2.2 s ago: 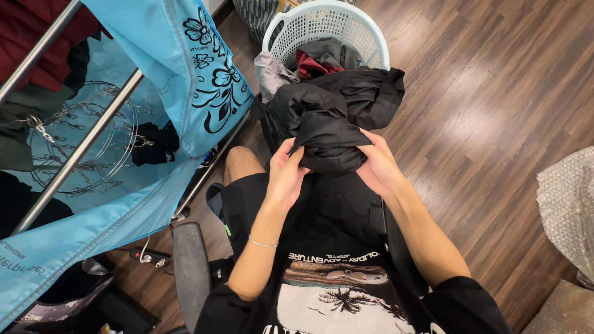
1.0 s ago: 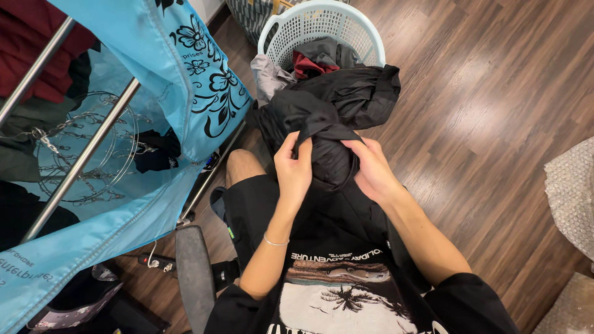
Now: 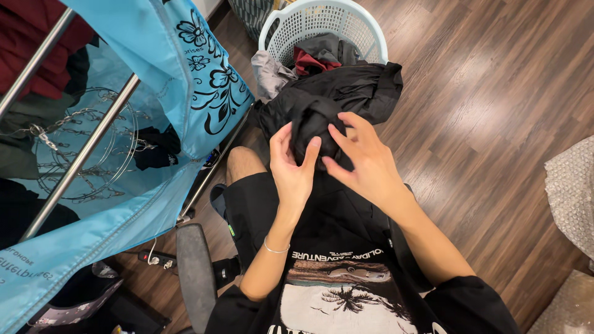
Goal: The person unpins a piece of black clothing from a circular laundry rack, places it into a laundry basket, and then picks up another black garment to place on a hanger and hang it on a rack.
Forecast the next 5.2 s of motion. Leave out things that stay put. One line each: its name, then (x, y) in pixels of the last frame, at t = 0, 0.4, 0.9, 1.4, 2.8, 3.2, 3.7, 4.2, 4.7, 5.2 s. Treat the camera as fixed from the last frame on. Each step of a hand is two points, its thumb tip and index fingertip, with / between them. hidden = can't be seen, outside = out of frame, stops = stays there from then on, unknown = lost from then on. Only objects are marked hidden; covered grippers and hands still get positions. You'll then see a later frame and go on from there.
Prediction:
black jacket: (323, 109) (322, 112) (318, 115) (321, 116) (318, 113) (318, 113) (311, 113) (319, 123) (313, 131) (291, 131)
left hand: (314, 139)/(294, 124) (312, 152)/(304, 142) (289, 137)/(295, 136) (307, 140)/(301, 132) (290, 128)/(295, 150) (308, 147)/(300, 147) (280, 133)/(286, 143) (267, 125)/(279, 131) (293, 144)/(281, 138) (157, 172)/(163, 169)
right hand: (326, 163)/(331, 129) (344, 135)/(338, 129) (352, 145)/(342, 132) (370, 116)/(360, 112) (335, 134)/(326, 131) (335, 126)/(319, 119) (315, 135)/(321, 105) (337, 123)/(338, 131) (334, 109)/(336, 121) (314, 169)/(305, 118)

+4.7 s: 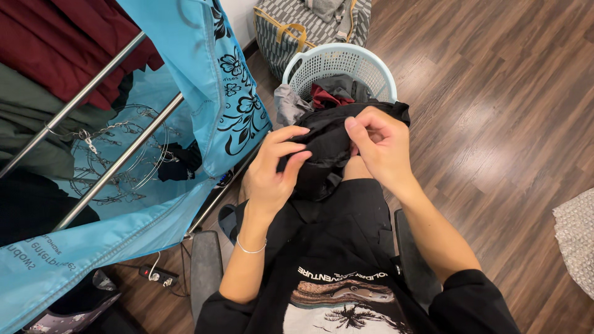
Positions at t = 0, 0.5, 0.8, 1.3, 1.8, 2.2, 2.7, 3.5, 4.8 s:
black jacket: (329, 141) (308, 144) (277, 165) (304, 116) (303, 88) (323, 60) (339, 20) (345, 36) (320, 76)
left hand: (312, 151)/(302, 144) (196, 159)/(198, 159) (55, 260)/(94, 240) (224, 149)/(186, 143) (277, 56)/(278, 58) (280, 17)/(281, 18) outside (335, 55)/(320, 57) (317, 100)/(306, 96)
right hand: (350, 125)/(351, 136) (324, 184)/(318, 136) (336, 156)/(338, 134) (324, 67)/(331, 50) (311, 79)/(338, 6) (368, 97)/(373, 79) outside outside (355, 79)/(354, 77)

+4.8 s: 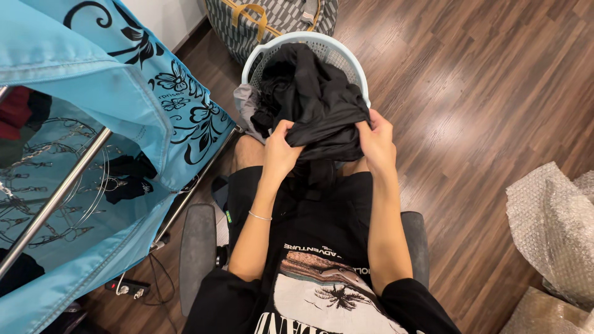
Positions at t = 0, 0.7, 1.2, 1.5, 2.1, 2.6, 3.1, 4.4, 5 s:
black jacket: (311, 109) (315, 109) (318, 113) (324, 120) (329, 123) (330, 124) (324, 124) (311, 126) (314, 121)
left hand: (310, 138)/(295, 131) (297, 123)/(301, 112) (302, 125)/(295, 111) (311, 116)/(309, 92) (323, 136)/(320, 114) (333, 121)/(335, 104) (316, 123)/(320, 104) (253, 152)/(247, 137) (240, 148)/(251, 149)
right hand: (354, 116)/(352, 109) (337, 132)/(365, 103) (355, 132)/(354, 117) (362, 121)/(359, 111) (372, 120)/(366, 99) (359, 132)/(359, 95) (356, 141)/(358, 123) (303, 180)/(311, 173) (278, 177)/(278, 148)

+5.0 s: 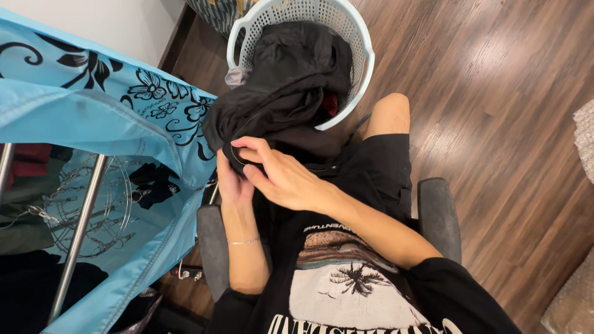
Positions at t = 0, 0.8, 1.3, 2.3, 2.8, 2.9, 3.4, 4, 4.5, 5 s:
black jacket: (283, 97) (280, 109) (286, 96) (284, 97) (285, 97) (290, 97) (296, 99) (292, 93) (298, 96) (297, 95)
left hand: (225, 145)/(235, 143) (203, 120)/(231, 106) (232, 124)/(249, 116) (273, 114)/(274, 90) (293, 127)/(288, 118) (290, 130)/(294, 121) (299, 134)/(285, 96) (312, 136)/(292, 97) (292, 111)/(291, 106) (304, 124)/(293, 101)
right hand: (250, 171)/(240, 143) (322, 108)/(319, 85) (308, 115)/(298, 110) (321, 106)/(322, 101) (304, 126)/(302, 110) (312, 118)/(311, 104) (330, 117)/(326, 98) (329, 114)/(325, 109) (318, 111)/(323, 86) (324, 113)/(325, 91)

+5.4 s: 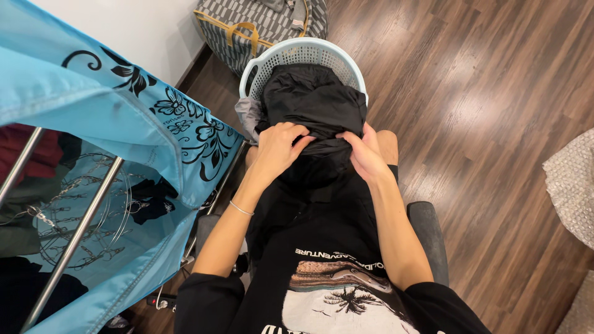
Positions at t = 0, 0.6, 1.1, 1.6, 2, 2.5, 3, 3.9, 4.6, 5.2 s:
black jacket: (314, 119) (312, 119) (313, 123) (313, 120) (307, 119) (314, 120) (314, 116) (313, 123) (301, 121) (296, 118)
left hand: (313, 139)/(305, 134) (309, 126)/(313, 119) (310, 154)/(311, 129) (301, 151)/(312, 111) (303, 118)/(311, 115) (301, 143)/(295, 118) (305, 143)/(298, 118) (278, 116)/(276, 111) (308, 131)/(288, 122) (291, 134)/(296, 125)
right hand: (340, 133)/(339, 119) (340, 135)/(335, 124) (346, 143)/(334, 129) (344, 139)/(336, 120) (335, 131)/(332, 121) (354, 116)/(338, 113) (334, 122)/(334, 107) (327, 123)/(342, 107) (345, 104)/(333, 107) (345, 127)/(340, 125)

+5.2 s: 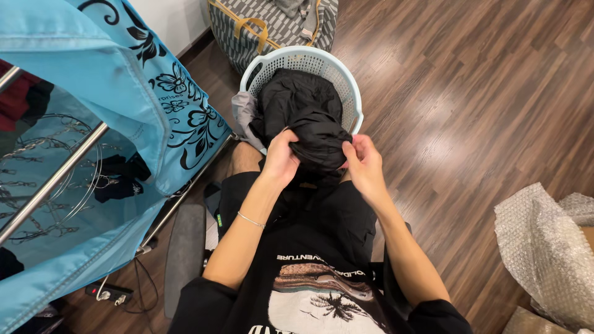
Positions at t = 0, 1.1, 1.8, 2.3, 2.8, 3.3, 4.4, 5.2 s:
left hand: (294, 136)/(301, 129) (301, 146)/(314, 142) (330, 140)/(316, 105) (296, 132)/(304, 127) (301, 133)/(314, 135) (311, 158)/(303, 130) (301, 147)/(310, 138) (307, 147)/(316, 145)
right hand: (348, 141)/(342, 139) (320, 157)/(330, 145) (359, 98)/(336, 98) (332, 119)/(328, 128) (335, 133)/(344, 122) (328, 143)/(326, 136) (333, 144)/(338, 125) (340, 150)/(333, 140)

